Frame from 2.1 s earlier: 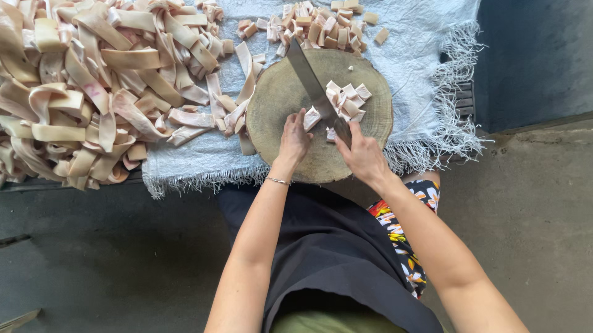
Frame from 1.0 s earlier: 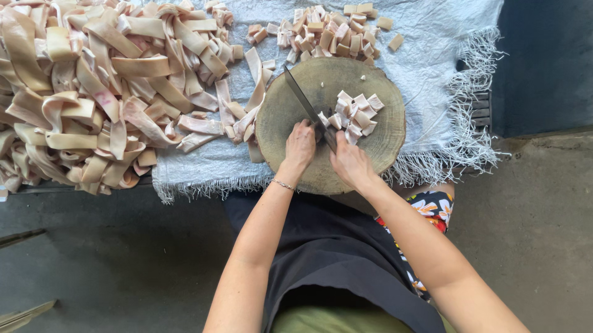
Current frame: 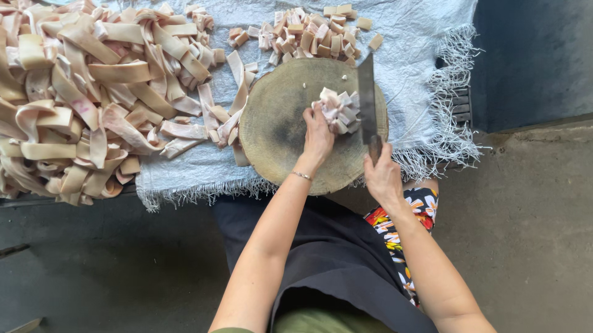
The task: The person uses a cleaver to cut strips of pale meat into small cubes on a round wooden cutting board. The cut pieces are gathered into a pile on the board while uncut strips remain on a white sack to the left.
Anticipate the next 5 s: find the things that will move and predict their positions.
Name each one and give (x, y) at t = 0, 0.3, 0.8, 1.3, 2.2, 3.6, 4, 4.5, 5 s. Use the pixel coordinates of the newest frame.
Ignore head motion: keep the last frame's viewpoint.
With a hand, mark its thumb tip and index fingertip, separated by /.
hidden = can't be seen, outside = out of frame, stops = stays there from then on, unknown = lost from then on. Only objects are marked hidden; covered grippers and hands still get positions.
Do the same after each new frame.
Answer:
cleaver with dark blade: (369, 106) (358, 94) (301, 128) (326, 118) (323, 118) (296, 103) (310, 128) (312, 147) (284, 102)
pile of pale meat cubes: (338, 110) (332, 105) (323, 105) stops
pale pink meat strip: (229, 126) (229, 126) (223, 130) (188, 139) (292, 140) (293, 135) (299, 132) (299, 136) (299, 137)
left hand: (331, 127)/(315, 102) (309, 114)/(311, 80) (231, 141)/(218, 128) (193, 137)/(193, 132) (282, 148)/(273, 136) (294, 154)/(282, 121) (290, 144)/(291, 131) (294, 138)/(298, 133) (298, 147)/(300, 129)
right hand: (366, 154)/(380, 142) (360, 145)/(371, 132) (321, 169)/(331, 157) (338, 160)/(350, 148) (338, 163)/(349, 148) (316, 145)/(325, 127) (333, 175)/(341, 161) (340, 188)/(346, 171) (310, 143)/(317, 123)

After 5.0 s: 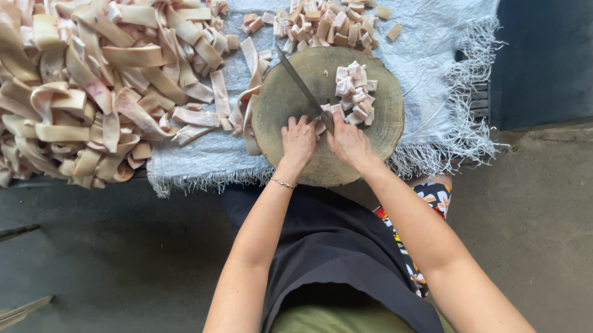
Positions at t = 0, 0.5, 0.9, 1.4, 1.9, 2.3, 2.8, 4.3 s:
cleaver with dark blade: (305, 90) (336, 120) (337, 141) (311, 108) (324, 108) (328, 138) (319, 125) (325, 119)
left hand: (316, 137)/(318, 119) (307, 137)/(311, 111) (309, 121)/(313, 116) (314, 130)/(317, 124) (306, 144)/(294, 115) (310, 129)/(307, 116) (309, 120)/(307, 120) (245, 131)/(237, 129)
right hand: (329, 134)/(338, 113) (355, 165)/(364, 150) (360, 185)/(368, 167) (338, 153)/(346, 136) (345, 152)/(354, 136) (350, 182)/(359, 167) (343, 170)/(352, 153) (346, 160)/(356, 146)

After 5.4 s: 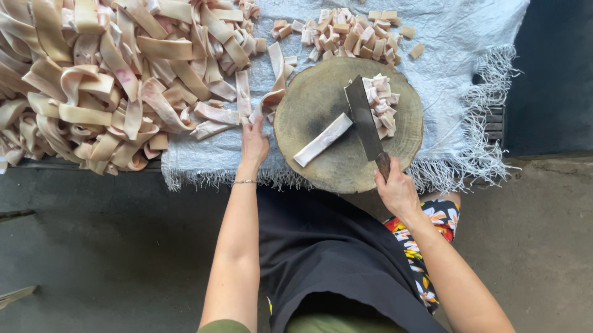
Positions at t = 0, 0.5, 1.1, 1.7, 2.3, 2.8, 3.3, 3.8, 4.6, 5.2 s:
cleaver with dark blade: (366, 125) (366, 125) (365, 123) (365, 123) (362, 124) (364, 123) (363, 120) (362, 145) (340, 108) (359, 121)
left hand: (262, 136)/(261, 116) (272, 120)/(271, 107) (260, 122)/(258, 117) (263, 136)/(257, 119) (267, 86)/(263, 63) (247, 131)/(242, 126) (339, 127)/(328, 100) (339, 138)/(334, 126) (338, 136)/(339, 130) (324, 136)/(324, 129)
right hand: (376, 171)/(388, 157) (377, 170)/(389, 157) (375, 169)/(387, 157) (375, 170)/(387, 157) (372, 171)/(384, 158) (374, 170)/(386, 157) (374, 168)/(385, 155) (375, 183)/(386, 171) (356, 156)/(368, 144) (373, 164)/(383, 154)

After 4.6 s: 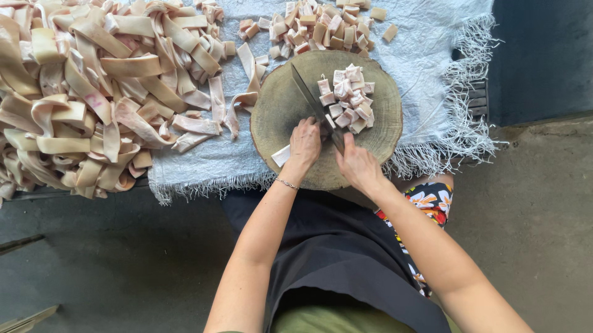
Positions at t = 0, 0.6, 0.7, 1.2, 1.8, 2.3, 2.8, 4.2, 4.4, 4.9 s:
cleaver with dark blade: (315, 105) (334, 117) (334, 125) (328, 134) (307, 102) (337, 118) (337, 138) (334, 136) (335, 140) (318, 105)
long flat pale meat strip: (295, 147) (298, 138) (298, 138) (292, 145) (298, 144) (309, 127) (299, 127) (312, 121) (314, 121) (310, 125)
left hand: (319, 132)/(319, 126) (306, 134)/(305, 128) (308, 127)/(308, 125) (310, 130)/(313, 127) (315, 145)/(309, 123) (306, 136)/(302, 120) (313, 121)/(313, 117) (311, 131)/(307, 117) (307, 120)/(310, 116) (312, 122)/(314, 118)
right hand: (337, 152)/(349, 138) (353, 159)/(363, 147) (353, 168)/(363, 155) (350, 178)/(361, 162) (328, 144)/(339, 129) (356, 161)/(366, 149) (355, 180)/(366, 165) (353, 175)/(362, 161) (353, 182)/(365, 166) (338, 152)/(350, 138)

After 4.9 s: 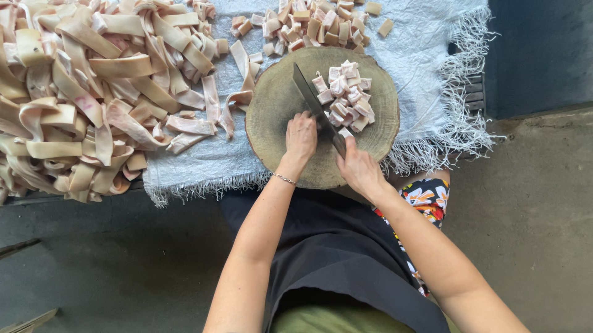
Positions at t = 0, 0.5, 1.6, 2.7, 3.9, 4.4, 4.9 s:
cleaver with dark blade: (317, 108) (322, 103) (316, 116) (330, 147) (331, 101) (329, 121) (337, 109)
pile of pale meat cubes: (347, 97) (347, 97) (347, 97) (347, 97) (327, 98) (341, 92) (341, 92)
curled pale meat strip: (232, 104) (232, 104) (232, 104) (232, 104) (232, 104) (228, 103) (216, 119)
left hand: (311, 125)/(313, 120) (293, 147)/(284, 114) (307, 127)/(309, 122) (302, 121)/(305, 121) (301, 116)/(300, 97) (225, 106)/(215, 96) (218, 111)/(221, 106)
right hand: (338, 156)/(350, 141) (342, 147)/(353, 132) (336, 160)/(347, 143) (351, 189)/(361, 174) (347, 155)/(357, 145) (349, 166)/(360, 152) (352, 155)/(364, 143)

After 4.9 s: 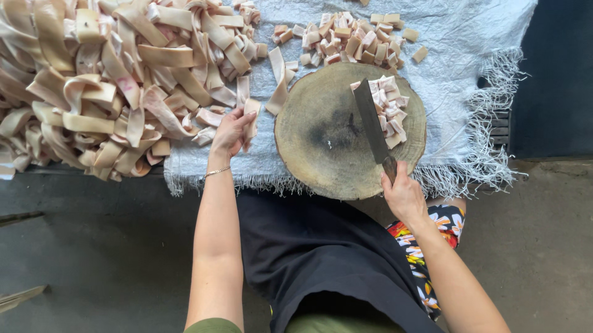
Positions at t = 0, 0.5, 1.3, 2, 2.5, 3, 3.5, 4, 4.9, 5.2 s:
cleaver with dark blade: (373, 127) (372, 127) (365, 160) (344, 104) (368, 139) (357, 154) (337, 106) (362, 130) (346, 121) (337, 100)
curled pale meat strip: (249, 121) (332, 144) (314, 144) (319, 150) (337, 136) stops
left hand: (253, 113)/(255, 109) (336, 157)/(333, 135) (338, 134)/(341, 126) (345, 149)/(343, 129) (335, 147)/(332, 130) (336, 131)/(339, 130) (343, 147)/(345, 132) (332, 145)/(335, 130) (341, 141)/(342, 134) (340, 152)/(339, 125)
right hand: (383, 174)/(395, 164) (381, 174)/(395, 164) (378, 202)/(390, 188) (356, 149)/(370, 136) (379, 183)/(390, 173) (372, 198)/(383, 182) (351, 150)/(362, 137) (377, 176)/(388, 164) (364, 168)/(374, 154) (351, 145)/(364, 129)

